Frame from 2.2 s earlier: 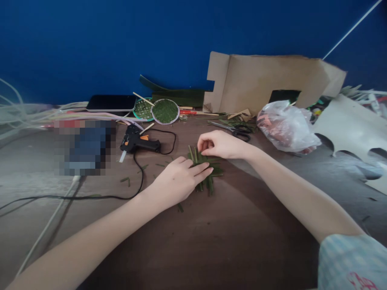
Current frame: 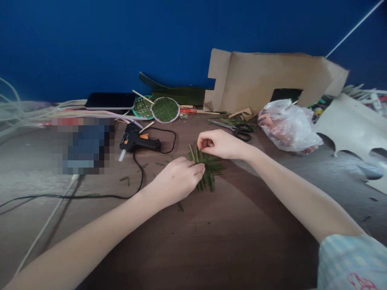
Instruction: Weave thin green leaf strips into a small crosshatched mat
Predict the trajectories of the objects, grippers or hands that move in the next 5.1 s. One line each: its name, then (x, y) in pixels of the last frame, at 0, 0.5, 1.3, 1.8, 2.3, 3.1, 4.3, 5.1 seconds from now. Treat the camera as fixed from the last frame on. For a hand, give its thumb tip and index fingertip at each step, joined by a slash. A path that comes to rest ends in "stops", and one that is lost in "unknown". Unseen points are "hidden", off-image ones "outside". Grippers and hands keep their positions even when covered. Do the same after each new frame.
left hand: (195, 176)/(200, 173) (195, 177)/(200, 174) (194, 177)/(198, 176) (194, 179)/(199, 174) (192, 180)/(202, 171) (193, 179)/(203, 171) (182, 159)/(195, 159) (191, 171)/(190, 161)
right hand: (207, 150)/(202, 151) (207, 150)/(201, 150) (199, 148)/(194, 151) (193, 153)/(192, 155) (190, 157)/(190, 157) (189, 157)/(189, 156) (204, 147)/(201, 148) (207, 168)/(205, 160)

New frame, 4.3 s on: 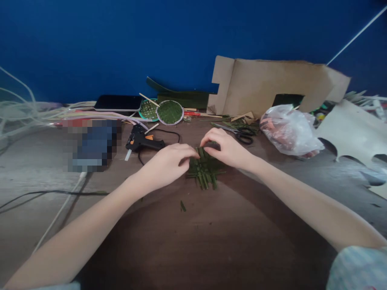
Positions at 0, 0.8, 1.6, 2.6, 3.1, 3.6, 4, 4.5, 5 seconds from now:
left hand: (187, 160)/(199, 160) (194, 172)/(194, 162) (194, 171)/(195, 162) (193, 169)/(195, 163) (192, 170)/(195, 162) (193, 169)/(196, 161) stops
right hand: (208, 149)/(205, 149) (210, 169)/(208, 161) (210, 168)/(211, 161) (210, 167)/(213, 163) (210, 168)/(210, 159) (210, 167)/(210, 160) (211, 167)/(210, 160) (210, 167)/(210, 163) (212, 165)/(211, 163)

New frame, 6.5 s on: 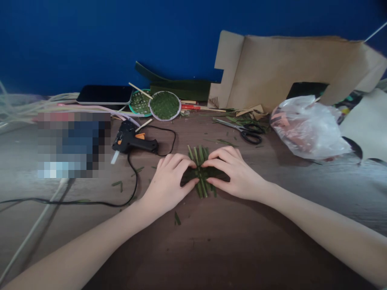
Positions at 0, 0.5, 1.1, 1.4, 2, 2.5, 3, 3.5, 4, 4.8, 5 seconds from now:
left hand: (194, 177)/(193, 170) (193, 177)/(193, 171) (193, 177)/(193, 168) (192, 177)/(194, 167) (192, 177)/(192, 168) (193, 178)/(195, 166) (192, 177)/(193, 167) (186, 171)/(191, 165) (190, 174)/(192, 167) stops
right hand: (209, 178)/(204, 168) (208, 178)/(205, 170) (209, 178)/(205, 168) (209, 178)/(202, 167) (209, 178)/(202, 167) (209, 177)/(203, 165) (209, 177)/(204, 166) (212, 171)/(210, 162) (211, 173)/(212, 165) (210, 173)/(208, 163) (210, 173)/(208, 164)

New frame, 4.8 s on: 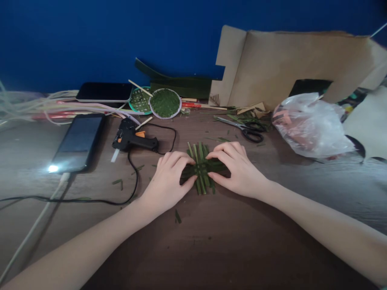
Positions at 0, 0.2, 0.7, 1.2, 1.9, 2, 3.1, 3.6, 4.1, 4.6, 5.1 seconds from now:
left hand: (191, 173)/(193, 166) (191, 173)/(193, 167) (191, 174)/(192, 167) (189, 170)/(193, 169) (196, 170)/(193, 173) (196, 170)/(193, 174) (196, 172)/(191, 173) (194, 172)/(192, 174) (193, 172)/(191, 175) (192, 171)/(191, 176) (189, 175)/(193, 172)
right hand: (211, 171)/(209, 162) (211, 172)/(209, 162) (211, 172)/(210, 162) (213, 167)/(211, 167) (207, 169)/(206, 172) stops

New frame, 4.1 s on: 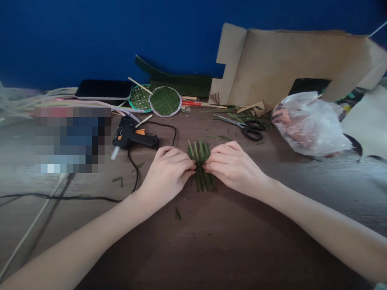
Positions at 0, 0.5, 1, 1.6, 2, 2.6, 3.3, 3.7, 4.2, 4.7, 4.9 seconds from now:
right hand: (208, 166)/(209, 172) (208, 167)/(209, 171) (208, 171)/(207, 171) (208, 172)/(207, 172) (209, 170)/(207, 172) (209, 171)/(209, 173) (215, 172)/(209, 169) (215, 171)/(210, 170) (216, 171)/(210, 171) (217, 172)/(211, 171) (218, 173)/(217, 173)

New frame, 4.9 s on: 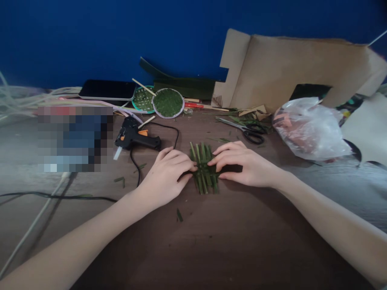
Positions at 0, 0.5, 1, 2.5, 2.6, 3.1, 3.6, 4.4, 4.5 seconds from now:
right hand: (220, 176)/(219, 175) (220, 175)/(219, 175) (219, 174)/(218, 174) (218, 171)/(212, 173) (216, 174)/(208, 176) (217, 176)/(207, 179) stops

